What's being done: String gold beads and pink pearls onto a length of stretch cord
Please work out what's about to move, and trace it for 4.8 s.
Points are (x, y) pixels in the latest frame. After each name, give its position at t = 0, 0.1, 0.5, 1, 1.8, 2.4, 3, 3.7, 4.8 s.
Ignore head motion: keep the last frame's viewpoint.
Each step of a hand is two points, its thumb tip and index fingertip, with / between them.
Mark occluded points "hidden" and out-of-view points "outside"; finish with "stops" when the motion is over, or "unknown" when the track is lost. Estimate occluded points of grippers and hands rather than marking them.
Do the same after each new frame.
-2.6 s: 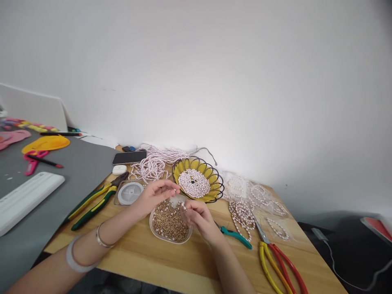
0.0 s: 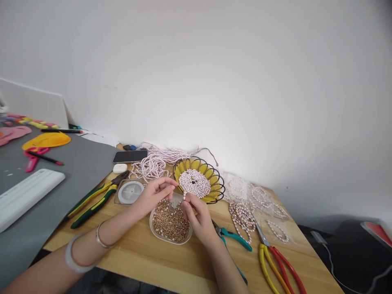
stretch cord strung with pearls and gold beads: (184, 196) (186, 195) (185, 196) (184, 195) (186, 196) (190, 196) (183, 207) (182, 208) (184, 199)
left hand: (177, 187)/(178, 187) (177, 189)/(177, 189) (177, 188)/(165, 200) (172, 204)/(167, 204) (175, 199)/(181, 196) (176, 189)/(176, 182) (177, 189)/(176, 180) (176, 189)/(177, 181) (175, 186)/(181, 184)
right hand: (184, 201)/(186, 213) (185, 201)/(187, 213) (184, 202)/(186, 213) (184, 203)/(184, 213) (185, 200)/(187, 212) (189, 200)/(190, 214) (183, 214)/(188, 225) (181, 214)/(187, 225) (185, 207)/(184, 221)

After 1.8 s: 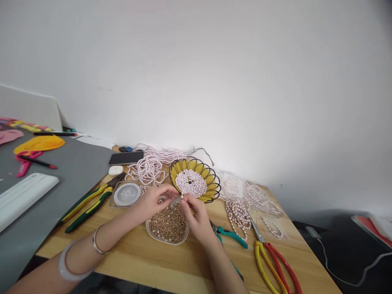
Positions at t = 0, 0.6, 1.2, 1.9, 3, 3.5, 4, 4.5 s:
stretch cord strung with pearls and gold beads: (182, 196) (185, 196) (179, 208) (178, 208) (180, 199) (176, 203) (176, 207) (181, 208)
left hand: (171, 200)/(177, 197) (172, 190)/(172, 183) (172, 189)/(172, 181) (172, 190)/(172, 181) (171, 187)/(177, 184) (176, 201)/(179, 198) (178, 204)/(178, 206) (168, 181)/(169, 183)
right hand: (181, 200)/(183, 213) (185, 200)/(186, 214) (179, 214)/(184, 225) (177, 214)/(183, 225) (180, 207)/(180, 221) (177, 209)/(179, 225) (175, 213)/(180, 227) (181, 211)/(184, 226)

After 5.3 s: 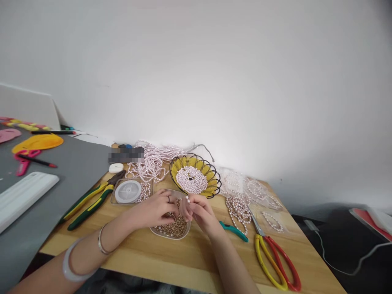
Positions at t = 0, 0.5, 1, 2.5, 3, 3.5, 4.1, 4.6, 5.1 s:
stretch cord strung with pearls and gold beads: (187, 198) (189, 199) (189, 200) (182, 209) (181, 207) (180, 208) (189, 193) (184, 201) (181, 211)
left hand: (175, 221)/(180, 218) (180, 216)/(182, 216) (177, 205)/(178, 207) (175, 192)/(175, 193) (175, 192)/(173, 195) (171, 189)/(181, 199) (169, 206)/(170, 207) (175, 197)/(178, 188) (173, 189)/(173, 180)
right hand: (187, 203)/(190, 217) (188, 202)/(192, 217) (190, 204)/(194, 217) (182, 214)/(189, 224) (182, 212)/(189, 223) (181, 213)/(185, 225) (188, 197)/(187, 211) (184, 205)/(185, 219) (181, 217)/(188, 229)

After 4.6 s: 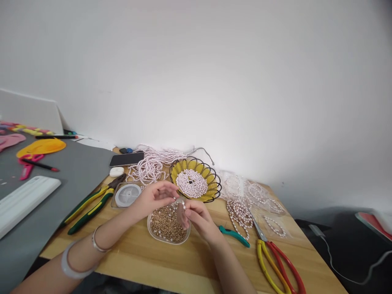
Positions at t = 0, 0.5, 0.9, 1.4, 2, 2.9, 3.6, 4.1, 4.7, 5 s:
stretch cord strung with pearls and gold beads: (184, 205) (181, 215) (180, 214) (180, 213) (180, 212) (180, 212) (181, 212) (178, 206) (187, 197) (184, 197)
left hand: (175, 200)/(178, 191) (173, 193)/(173, 183) (173, 196)/(173, 185) (174, 196)/(173, 186) (174, 200)/(176, 188) (175, 199)/(175, 190) (174, 197)/(174, 190) (173, 201)/(179, 190) (172, 193)/(174, 197) (174, 198)/(177, 200)
right hand: (184, 209)/(185, 223) (181, 221)/(188, 233) (180, 220)/(188, 231) (181, 218)/(187, 229) (181, 217)/(187, 227) (181, 216)/(189, 228) (181, 214)/(189, 226) (180, 210)/(183, 224) (185, 200)/(184, 212) (184, 200)/(179, 207)

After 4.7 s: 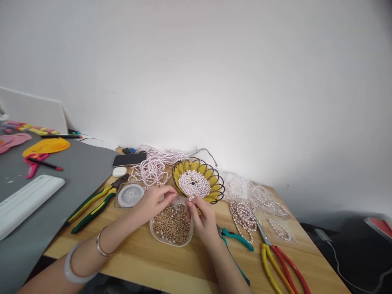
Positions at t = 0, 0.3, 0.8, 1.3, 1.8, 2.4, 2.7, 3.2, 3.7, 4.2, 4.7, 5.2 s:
stretch cord strung with pearls and gold beads: (190, 198) (187, 198) (191, 195) (189, 195) (190, 194) (188, 196) (188, 200) (183, 215) (183, 213) (183, 211) (182, 208) (189, 202)
left hand: (175, 195)/(177, 198) (176, 199)/(180, 202) (170, 210)/(173, 210) (171, 210)/(172, 211) (170, 207)/(175, 208) (171, 204)/(172, 207) (177, 194)/(175, 197) (175, 197)/(172, 195) (173, 195)/(169, 191) (175, 200)/(172, 195) (175, 194)/(179, 197) (176, 213)/(178, 217)
right hand: (188, 202)/(186, 214) (187, 201)/(182, 208) (191, 197)/(187, 200) (190, 197)/(186, 201) (190, 196)/(185, 200) (189, 196)/(185, 200) (187, 204)/(184, 210) (185, 222)/(187, 229) (185, 219)/(187, 226) (184, 216)/(187, 225) (182, 215)/(178, 222) (188, 208)/(183, 216)

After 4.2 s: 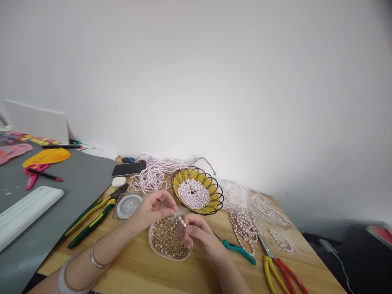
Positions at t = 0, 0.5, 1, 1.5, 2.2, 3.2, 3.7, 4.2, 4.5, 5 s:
stretch cord strung with pearls and gold beads: (183, 221) (182, 219) (189, 213) (190, 212) (190, 211) (188, 211) (189, 211) (183, 215) (181, 219) (182, 220)
left hand: (175, 210)/(172, 206) (175, 204)/(179, 207) (175, 224)/(178, 228) (169, 220)/(180, 222) (173, 218)/(182, 213) (173, 225)/(177, 226) (171, 220)/(178, 221) (174, 200)/(175, 190) stops
right hand: (184, 227)/(187, 237) (181, 226)/(178, 234) (188, 219)/(183, 227) (189, 217)/(184, 226) (189, 216)/(185, 224) (188, 216)/(183, 223) (188, 216)/(184, 223) (184, 221)/(182, 231) (181, 225)/(183, 236) (181, 227)/(184, 235)

